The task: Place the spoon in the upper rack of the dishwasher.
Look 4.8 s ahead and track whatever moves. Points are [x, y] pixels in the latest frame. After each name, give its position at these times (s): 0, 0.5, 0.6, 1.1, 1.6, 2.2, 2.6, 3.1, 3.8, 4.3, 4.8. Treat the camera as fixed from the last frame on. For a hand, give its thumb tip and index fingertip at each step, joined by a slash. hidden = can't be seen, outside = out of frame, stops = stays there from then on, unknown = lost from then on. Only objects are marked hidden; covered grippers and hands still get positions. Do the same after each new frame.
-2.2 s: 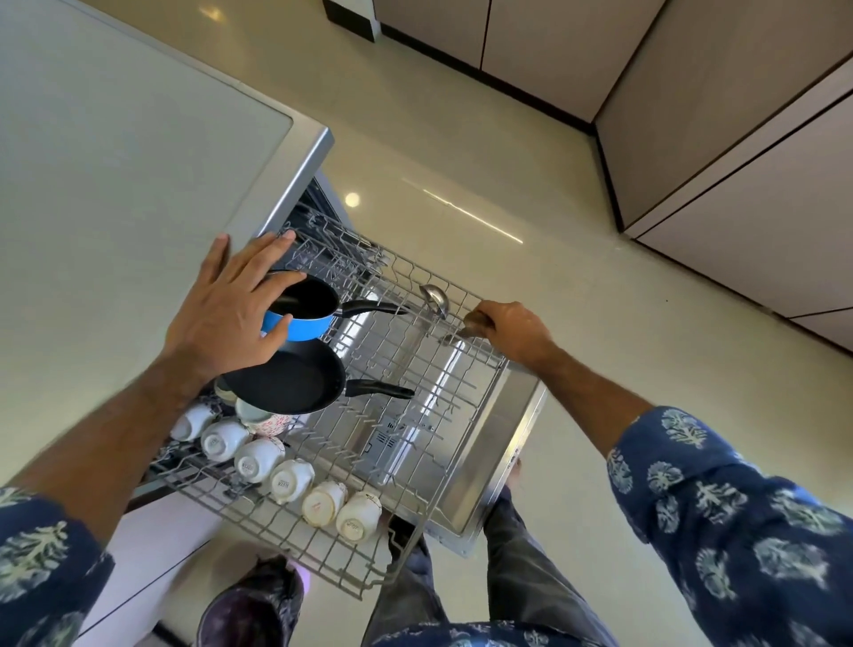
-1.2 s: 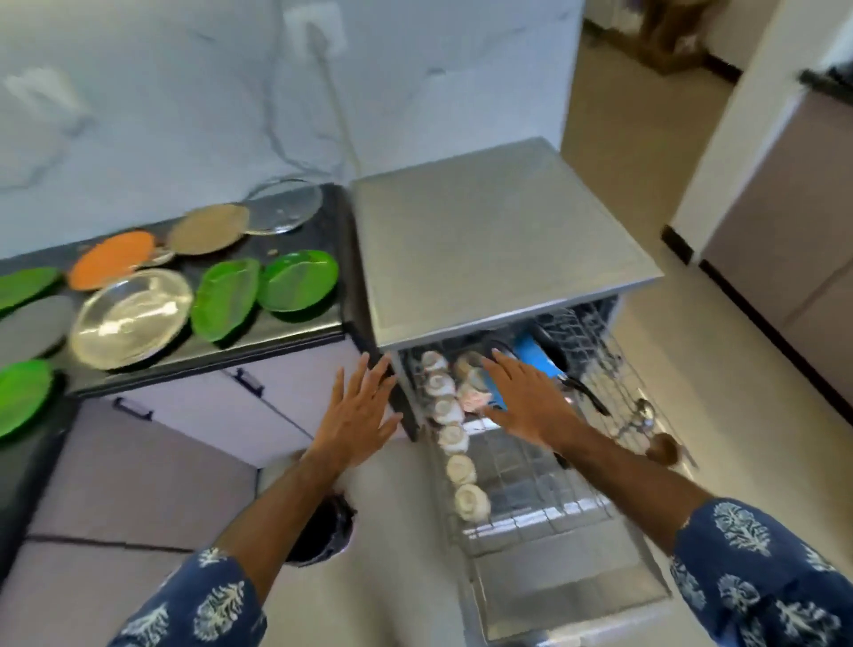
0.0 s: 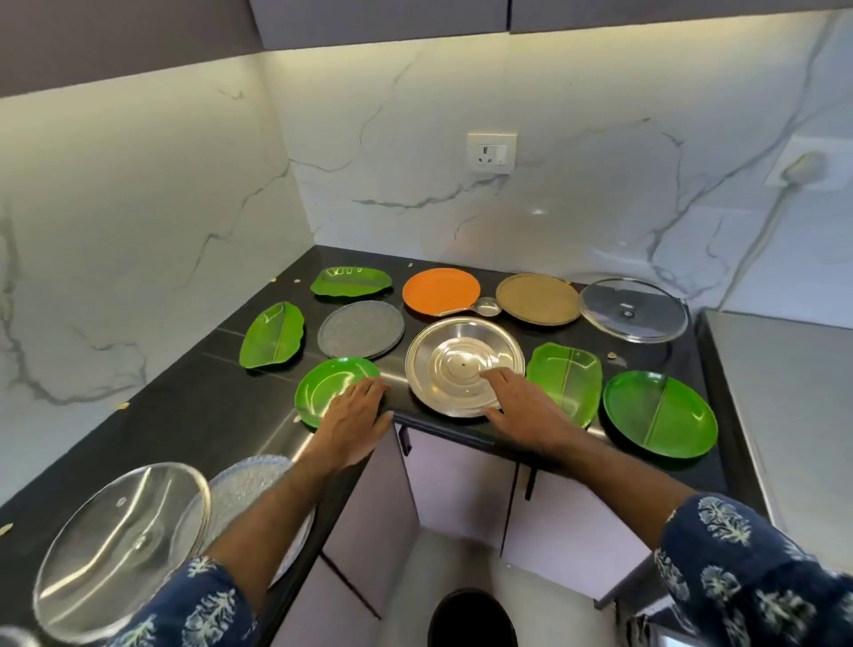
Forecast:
small steel ladle: [480, 308] [480, 308] [480, 308] [478, 312] [458, 307] [587, 383] outside outside outside outside outside
left hand: [391, 412]/[389, 387] [428, 316]/[419, 306] [429, 311]/[420, 301] [440, 316]/[436, 307] [427, 294]/[434, 287] [518, 366]/[532, 352] [771, 618]/[811, 630] outside outside outside outside
right hand: [486, 413]/[483, 377] [494, 370]/[500, 344] [492, 374]/[501, 347] [492, 360]/[503, 340] [497, 343]/[514, 326] [622, 414]/[645, 409] outside outside outside outside outside

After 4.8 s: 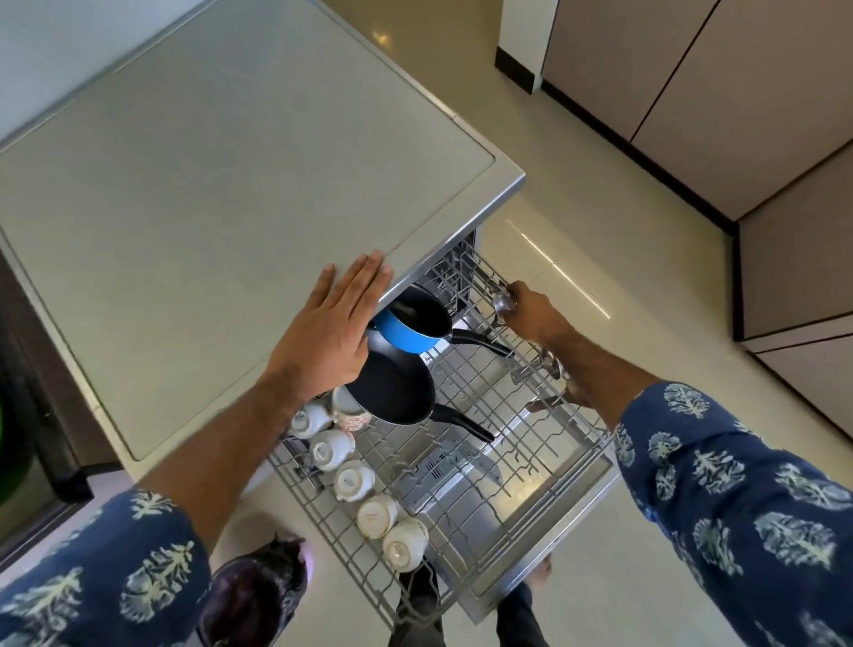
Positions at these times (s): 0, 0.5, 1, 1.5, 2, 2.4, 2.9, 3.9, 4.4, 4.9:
small steel ladle: [498, 304] [509, 320] [509, 320] [509, 320] hidden hidden hidden hidden hidden hidden
upper dishwasher rack: [440, 427] [440, 427] [427, 420] [380, 366] [365, 327] stops
lower dishwasher rack: hidden hidden hidden hidden hidden [440, 359] [407, 354] [426, 388] [436, 405] [431, 403]
left hand: [363, 332]/[379, 266] [373, 347]/[401, 290] [396, 363]/[404, 296] [399, 363]/[406, 296] [396, 364]/[405, 296] [385, 362]/[402, 293] [370, 332]/[385, 272] [367, 351]/[399, 287] [369, 352]/[403, 294] [367, 351]/[399, 302]
right hand: [502, 307]/[508, 293] [547, 441]/[557, 405] [512, 493]/[542, 492] [456, 443]/[491, 428] [395, 373]/[427, 359] [368, 335]/[388, 323] [408, 371]/[411, 366] [470, 418]/[462, 421] [489, 476]/[501, 464] [487, 488]/[483, 476]

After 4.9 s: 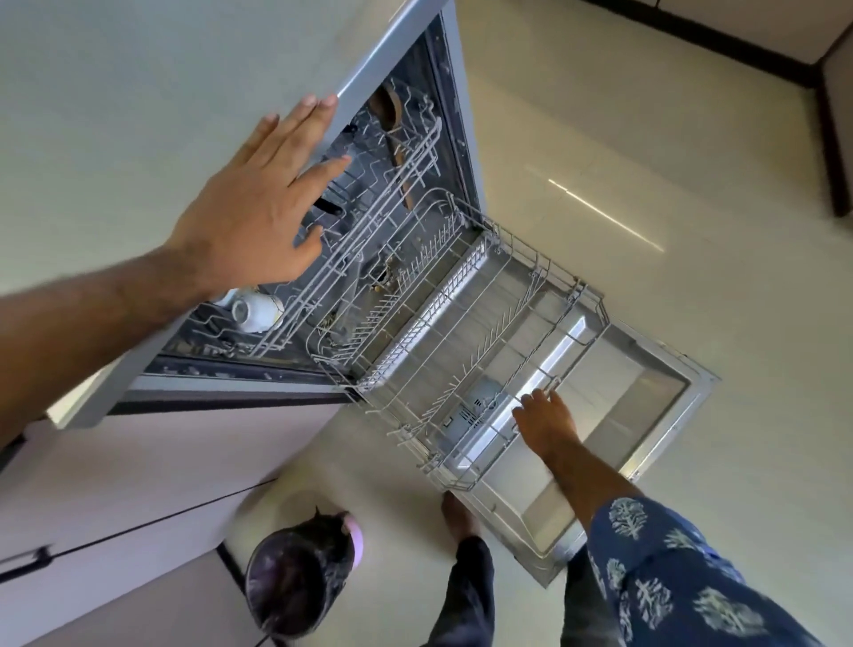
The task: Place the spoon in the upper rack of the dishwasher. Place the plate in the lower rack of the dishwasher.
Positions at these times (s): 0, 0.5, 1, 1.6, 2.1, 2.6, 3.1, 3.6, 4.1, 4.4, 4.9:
green leaf-shaped plate: hidden hidden outside outside outside outside outside outside [303, 544] [390, 412] [342, 358]
left hand: [317, 223]/[339, 138] [326, 229]/[332, 130] [178, 621]/[107, 521] outside outside outside outside outside [16, 555]/[52, 490] [154, 364]/[140, 275] [165, 352]/[144, 274]
right hand: [527, 418]/[522, 408] [476, 393]/[478, 331] [294, 419]/[229, 283] outside outside outside outside outside [356, 566]/[349, 502] [413, 419]/[413, 403] [375, 384]/[368, 368]

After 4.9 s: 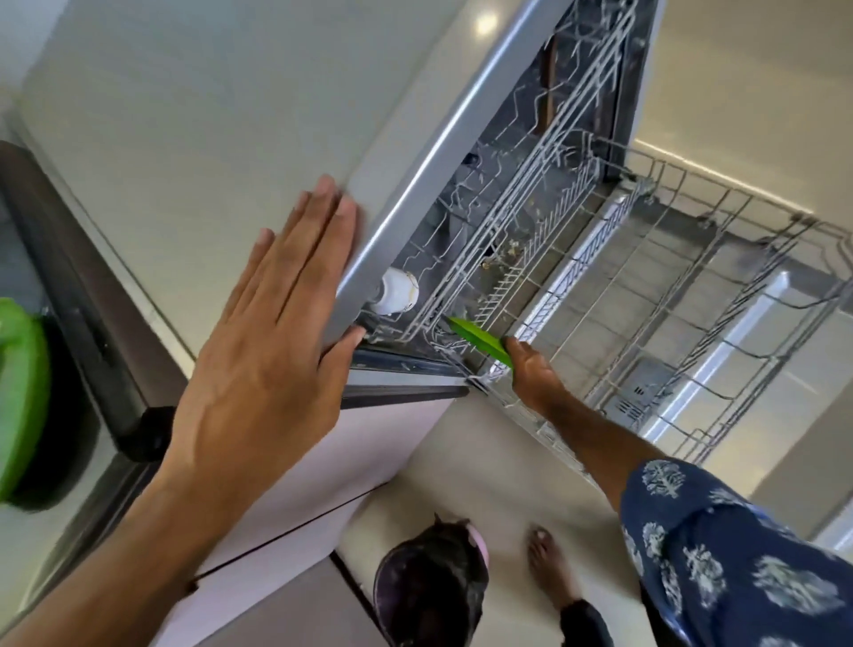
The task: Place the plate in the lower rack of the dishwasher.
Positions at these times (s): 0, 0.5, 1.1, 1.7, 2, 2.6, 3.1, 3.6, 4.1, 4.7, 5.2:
green leaf-shaped plate: [482, 341] [459, 350] [462, 354] [462, 354] [462, 354] [462, 354] [480, 365] [466, 361] [451, 355] [477, 367] [477, 367]
round green plate: [16, 394] [16, 394] [16, 394] outside [181, 546] [558, 367] [482, 320] [461, 330] [461, 341] [479, 347] [491, 347]
left hand: [349, 326]/[332, 203] [346, 326]/[331, 209] [363, 323]/[352, 224] outside outside [508, 434]/[497, 399] [505, 385]/[467, 353] [506, 385]/[467, 356] [502, 389]/[468, 368] [498, 395]/[466, 362] [503, 419]/[466, 376]
right hand: [523, 372]/[508, 353] [483, 379]/[476, 350] [494, 436]/[479, 414] [239, 532]/[194, 546] [191, 564]/[231, 530] [576, 373]/[565, 343] [512, 336]/[501, 308] [484, 345]/[476, 316] [477, 346]/[467, 326] [513, 385]/[492, 332] [521, 411]/[522, 360]

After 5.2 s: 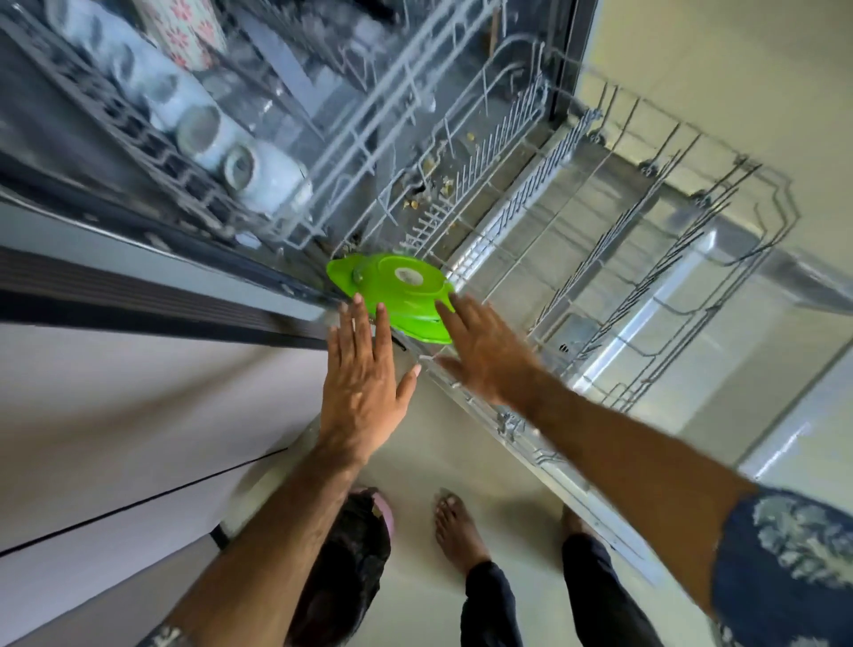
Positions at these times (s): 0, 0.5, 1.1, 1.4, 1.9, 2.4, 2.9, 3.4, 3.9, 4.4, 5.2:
large steel plate: outside outside outside outside outside hidden [762, 135] [620, 108] [603, 47] [581, 48] [536, 100]
left hand: [413, 365]/[372, 311] outside unknown
right hand: [435, 357]/[442, 296] outside/[126, 507] unknown

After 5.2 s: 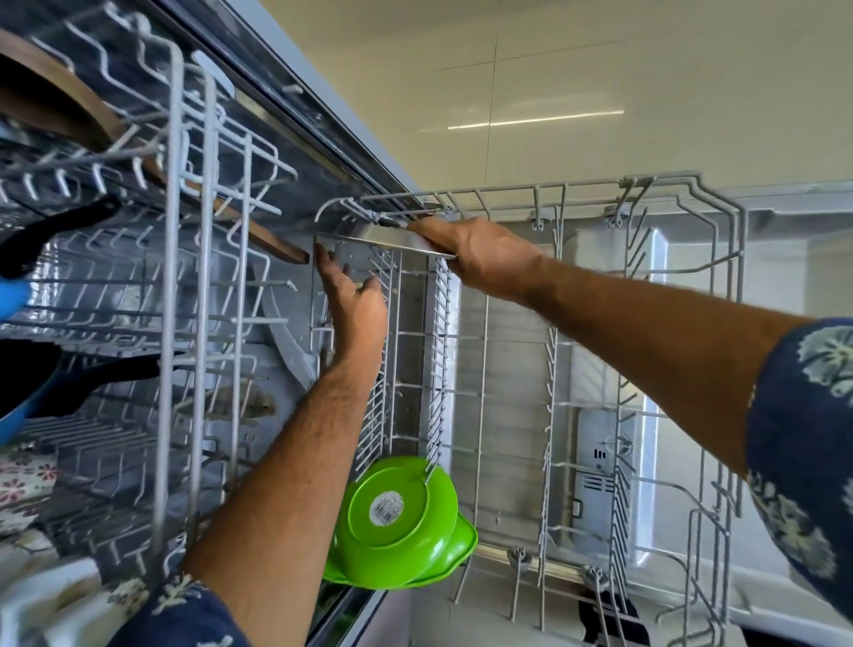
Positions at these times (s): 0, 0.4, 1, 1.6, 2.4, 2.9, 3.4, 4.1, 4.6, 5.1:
left hand: [371, 287]/[316, 243] [379, 278]/[333, 214] [424, 305]/[384, 255] outside unknown
right hand: [450, 246]/[415, 228] [467, 252]/[450, 248] [486, 293]/[469, 218] outside/[597, 535] unknown

